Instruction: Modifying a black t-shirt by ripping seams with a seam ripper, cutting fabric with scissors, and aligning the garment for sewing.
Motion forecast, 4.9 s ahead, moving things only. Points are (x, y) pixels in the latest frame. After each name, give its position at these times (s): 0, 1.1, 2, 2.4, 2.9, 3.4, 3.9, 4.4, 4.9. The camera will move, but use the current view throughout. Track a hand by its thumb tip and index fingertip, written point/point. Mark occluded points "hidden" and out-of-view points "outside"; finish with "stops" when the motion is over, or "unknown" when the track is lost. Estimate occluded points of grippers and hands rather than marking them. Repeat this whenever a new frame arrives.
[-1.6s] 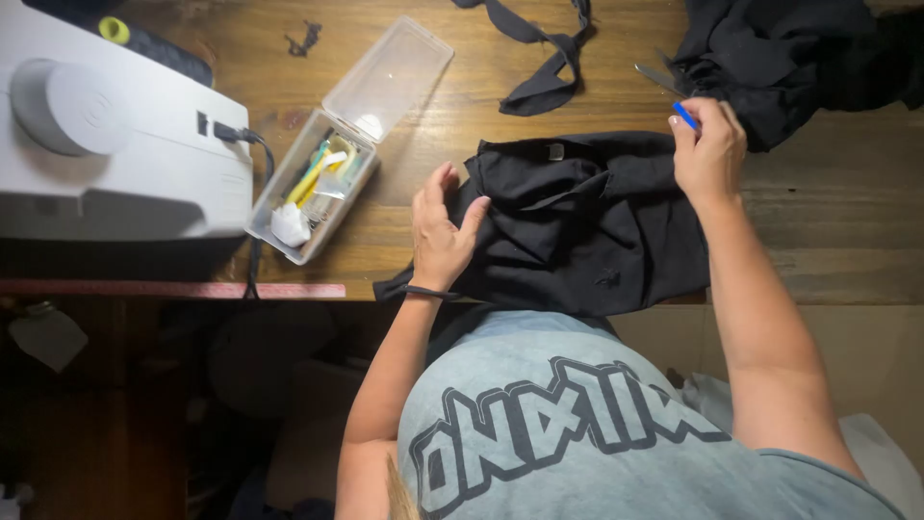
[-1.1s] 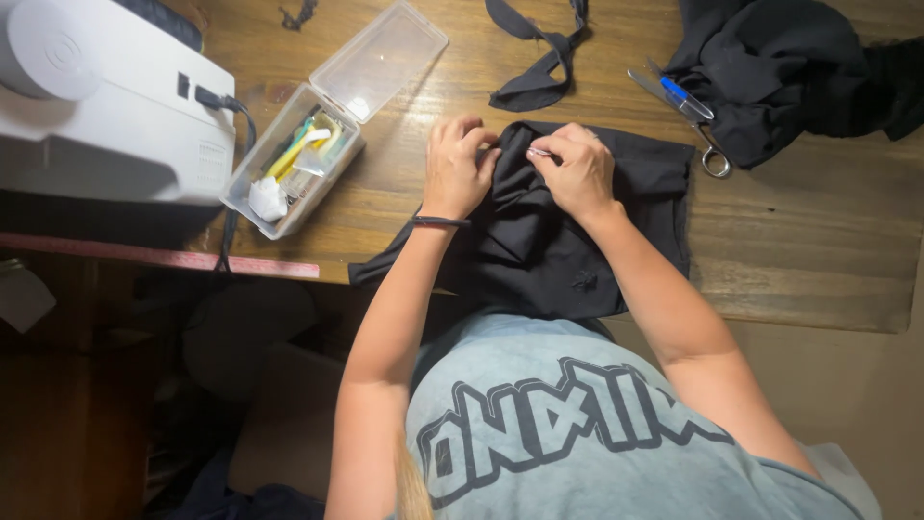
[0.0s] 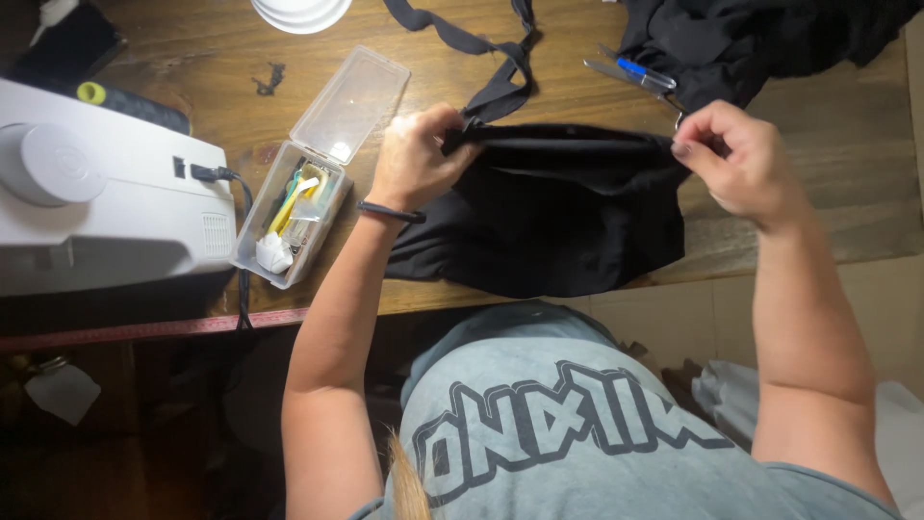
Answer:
black t-shirt with cut neckline: (549, 209) (603, 355) (532, 233) (522, 207) (514, 190) (516, 185) (522, 191) (524, 182) (525, 180)
curved black fabric strip: (502, 75) (502, 75) (502, 75) (502, 75) (483, 30) outside stops
left hand: (476, 146)/(459, 135) (470, 334)/(465, 357) (489, 201)/(470, 160) (501, 176)/(470, 116) (445, 118)/(428, 99) (435, 108)/(427, 109) (445, 98)/(427, 103) (543, 199)/(503, 134) (544, 201)/(497, 133)
right hand: (675, 144)/(684, 147) (719, 263)/(648, 256) (572, 154)/(575, 138) (541, 156)/(554, 101) (500, 62)/(502, 65) (574, 99)/(583, 97) (577, 87)/(590, 86) (550, 122)/(554, 123) (625, 78)/(626, 85)

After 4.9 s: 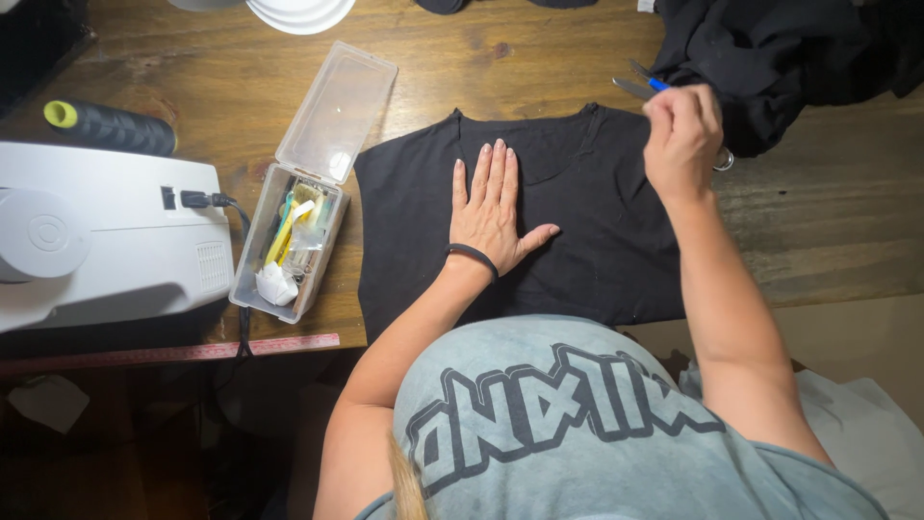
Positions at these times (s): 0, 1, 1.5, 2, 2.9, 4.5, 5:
black t-shirt with cut neckline: (546, 220) (562, 226) (514, 241) stops
large black fabric piece: (758, 58) (758, 58) (720, 86) (671, 122) (569, 133) (635, 221) (778, 338)
left hand: (559, 231)/(512, 154) (595, 233)/(590, 159) (609, 129)/(598, 23) (508, 52)/(569, 54) (472, 193)/(445, 148) (539, 366)/(501, 343) (580, 453)/(569, 425)
right hand: (654, 102)/(654, 107) (725, 104)/(788, 52) unknown

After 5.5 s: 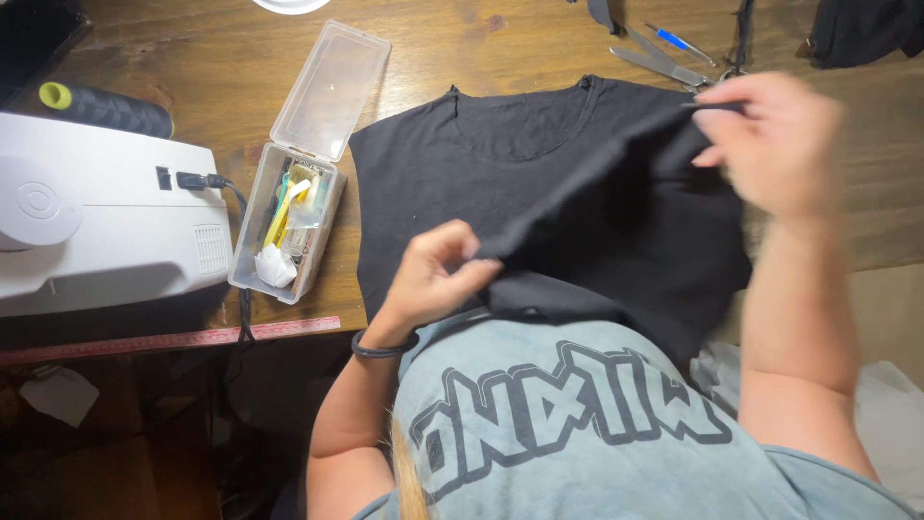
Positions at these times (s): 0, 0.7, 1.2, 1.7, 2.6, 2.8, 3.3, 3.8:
black t-shirt with cut neckline: (498, 181) (498, 181) (498, 181) (498, 181) (498, 181) (498, 181) (526, 186) (530, 213)
large black fabric piece: (635, 238) (509, 193) (507, 191) (510, 86) (578, 40) (599, 17) stops
left hand: (495, 262)/(461, 267) (370, 180)/(350, 165) (370, 203)/(371, 211) (351, 26)/outside (474, 3)/(452, 32) (448, 33)/(435, 31) (443, 102)/(438, 88) (447, 104)/(445, 95)
right hand: (715, 109)/(721, 99) (566, 104)/(571, 83) (571, 99)/(569, 82) (639, 3)/outside (528, 83)/(548, 89) (624, 13)/(635, 31) (613, 92)/(623, 81) (616, 99)/(608, 84)

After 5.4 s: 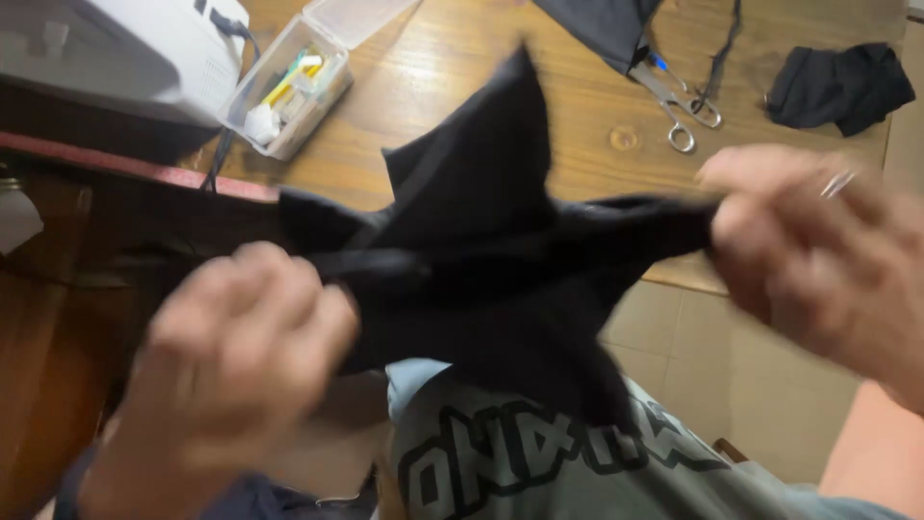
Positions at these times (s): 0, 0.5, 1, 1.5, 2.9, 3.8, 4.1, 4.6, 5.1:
black t-shirt with cut neckline: (498, 253) (417, 310) (450, 319) (472, 129) (434, 116) (441, 124) (457, 123) (460, 106) (465, 101)
left hand: (307, 310)/(328, 317) (295, 361)/(231, 363) (329, 302)/(316, 275) (407, 88)/(396, 83) (487, 110)/(501, 104) (489, 123)/(489, 115) (489, 117)/(485, 111) (485, 117)/(496, 99) (483, 93)/(477, 95)
right hand: (702, 252)/(711, 247) (608, 337)/(636, 347) (634, 355)/(630, 351) (600, 102)/(592, 92) (488, 87)/(499, 90) (501, 119)/(514, 131) (539, 120)/(553, 108) (542, 84)/(554, 53) (556, 81)/(560, 68)

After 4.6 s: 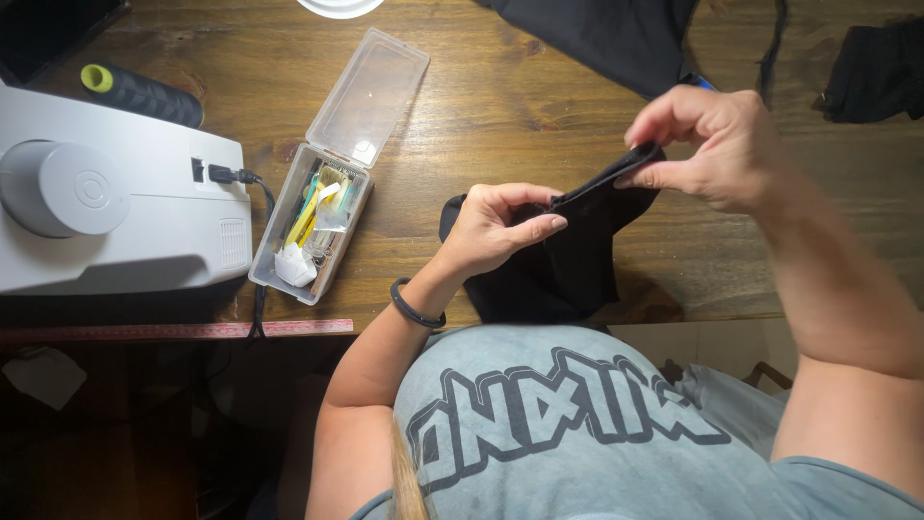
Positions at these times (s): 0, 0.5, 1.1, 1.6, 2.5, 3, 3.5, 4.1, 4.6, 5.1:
black t-shirt with cut neckline: (556, 257) (559, 252) (545, 249) (544, 227) (539, 228) (541, 244) (540, 244) (545, 246) (547, 246) (542, 255)
metal scissors: (726, 121) (726, 121) (726, 121) (725, 115) (677, 279) (624, 175) (612, 162) (616, 170) (657, 149) (665, 105)
left hand: (560, 224)/(566, 198) (559, 207)/(551, 207) (610, 167)/(610, 144) (563, 130)/(563, 119) (565, 128)/(570, 117) (572, 149)/(582, 139) (574, 159)/(583, 149) (587, 163)/(591, 150) (588, 165)/(593, 153) (591, 157)/(594, 147)
right hand: (623, 182)/(632, 146) (631, 165)/(632, 148) (608, 143)/(608, 138) (685, 123)/(692, 99) (675, 329)/(696, 282) (604, 258)/(649, 196) (594, 225)/(643, 166) (598, 227)/(636, 179) (633, 196)/(661, 188) (578, 170)/(614, 148)

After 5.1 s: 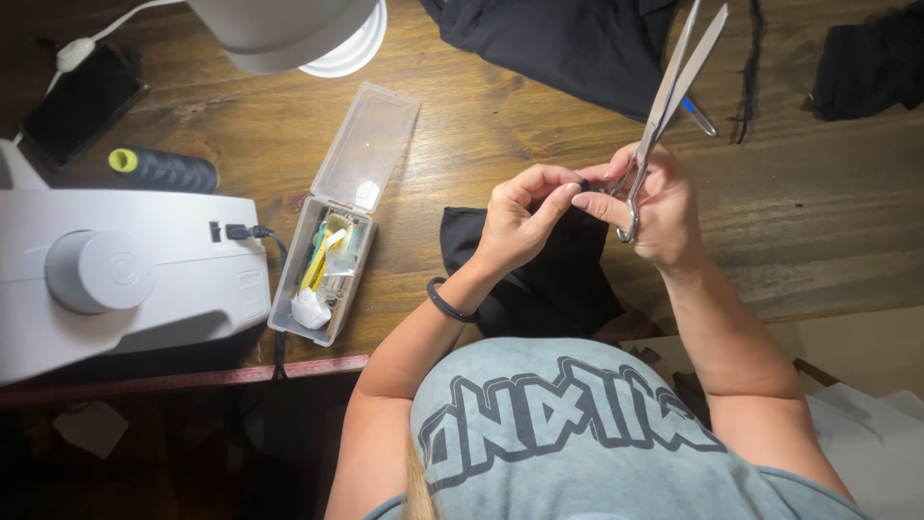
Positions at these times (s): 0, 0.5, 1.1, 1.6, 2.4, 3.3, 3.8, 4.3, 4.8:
black t-shirt with cut neckline: (549, 282) (547, 258) (535, 263) (547, 263) (536, 280) (535, 287) (539, 293) (535, 285) (533, 287)
metal scissors: (653, 130) (729, 116) (744, 137) (743, 126) (601, 156) (614, 152) (642, 152) (665, 150) (663, 153)
left hand: (586, 186)/(588, 176) (511, 220)/(469, 156) (430, 232)/(428, 239) (480, 229)/(464, 207) (551, 209)/(559, 214) (561, 218)/(572, 212) (552, 242)/(542, 235) (484, 271)/(455, 267) (463, 263)/(430, 234)
right hand: (576, 198)/(608, 174) (630, 164)/(666, 154) (658, 161)/(705, 146) (647, 164)/(690, 149) (563, 214)/(584, 194) (566, 211)/(588, 195) (577, 206)/(602, 190) (601, 203)/(628, 185) (598, 198)/(628, 182)

